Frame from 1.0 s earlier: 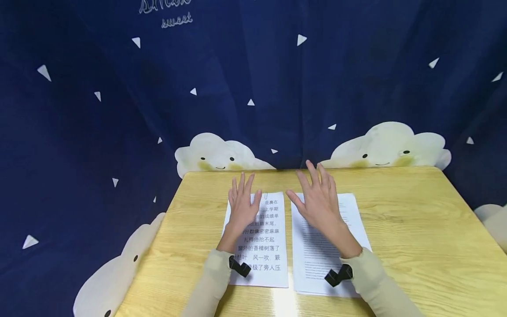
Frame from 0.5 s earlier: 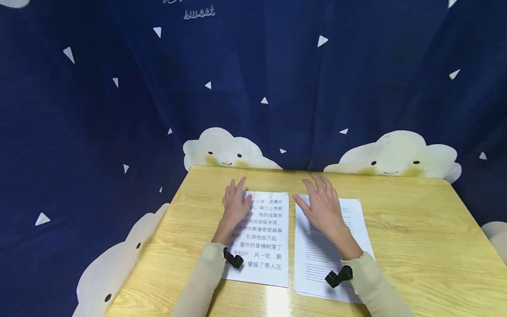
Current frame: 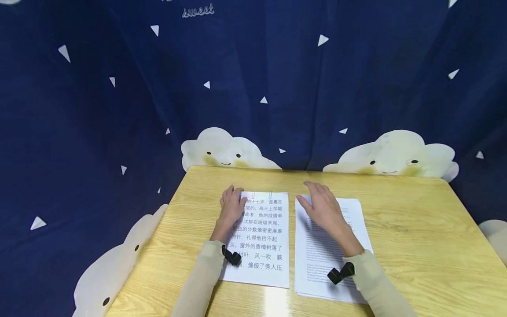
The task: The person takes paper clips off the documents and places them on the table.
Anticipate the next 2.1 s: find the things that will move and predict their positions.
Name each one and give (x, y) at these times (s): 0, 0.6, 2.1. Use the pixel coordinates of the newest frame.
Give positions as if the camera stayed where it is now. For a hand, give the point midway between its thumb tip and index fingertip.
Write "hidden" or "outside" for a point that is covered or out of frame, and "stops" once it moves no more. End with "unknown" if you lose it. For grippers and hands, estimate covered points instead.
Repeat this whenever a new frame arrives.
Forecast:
document with large Chinese text: (258, 236) (261, 235) (257, 219)
green paper clip: (270, 195) (269, 192) (269, 171)
pink paper clip: (253, 195) (252, 195) (248, 172)
left hand: (247, 193) (245, 195) (234, 171)

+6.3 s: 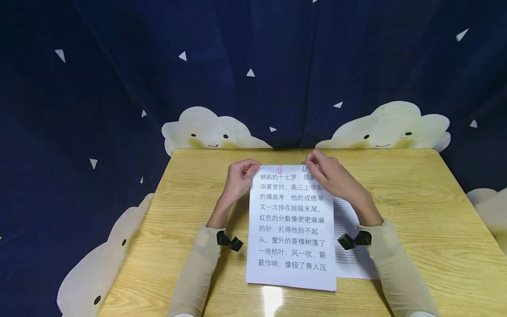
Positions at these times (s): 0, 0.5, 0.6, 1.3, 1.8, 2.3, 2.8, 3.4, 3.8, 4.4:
green paper clip: (304, 168) (305, 167) (305, 167) (305, 167) (305, 164) (306, 164) (310, 165) (314, 165) (317, 164) (322, 162)
right hand: (308, 164) (309, 164) (309, 164) (309, 163) (310, 163) (311, 162) (314, 162) (317, 161) (320, 161) (326, 159)

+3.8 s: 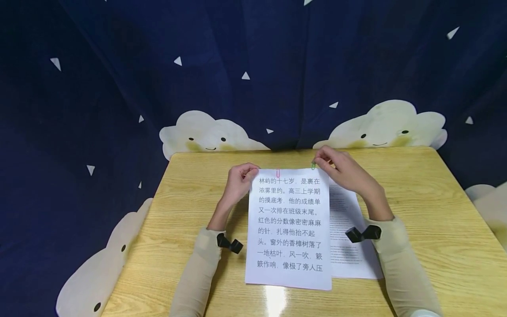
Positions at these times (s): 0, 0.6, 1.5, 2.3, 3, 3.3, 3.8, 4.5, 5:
green paper clip: (314, 165) (319, 162) (333, 157) (343, 158) (350, 161) (354, 163) (358, 166) (360, 171) (361, 171)
right hand: (317, 162) (322, 159) (335, 153) (345, 154) (352, 157) (355, 158) (358, 161) (361, 167) (364, 168)

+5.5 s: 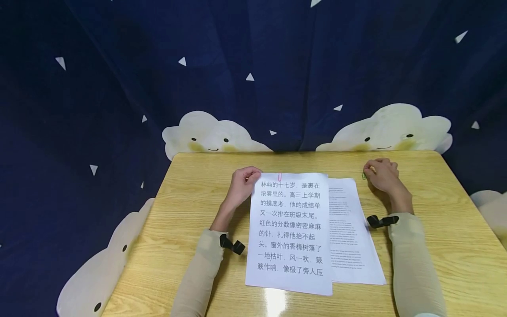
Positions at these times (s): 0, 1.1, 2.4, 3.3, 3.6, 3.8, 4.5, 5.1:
document with large Chinese text: (289, 231) (291, 232) (298, 235) (301, 238) stops
pink paper clip: (280, 177) (282, 178) (287, 180) (291, 182) stops
left hand: (265, 175) (266, 175) (271, 177) (275, 179) stops
right hand: (367, 170) (351, 151) (308, 171) (298, 179) stops

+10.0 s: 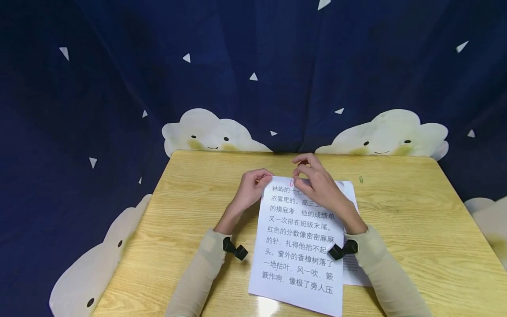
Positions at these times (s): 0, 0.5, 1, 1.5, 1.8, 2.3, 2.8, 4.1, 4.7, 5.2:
document with large Chinese text: (299, 242) (298, 243) (299, 242) (299, 243) (296, 235) (294, 236) (293, 235) (292, 232) stops
pink paper clip: (292, 182) (291, 182) (291, 181) (291, 180) (307, 170) (300, 171) (299, 171) (316, 168) (320, 166) (328, 167)
left hand: (276, 178) (274, 177) (274, 176) (274, 176) (272, 175) (270, 175) (270, 175) (267, 174) stops
right hand: (297, 179) (297, 179) (297, 178) (298, 176) (312, 168) (305, 170) (304, 171) (320, 166) (325, 165) (334, 164)

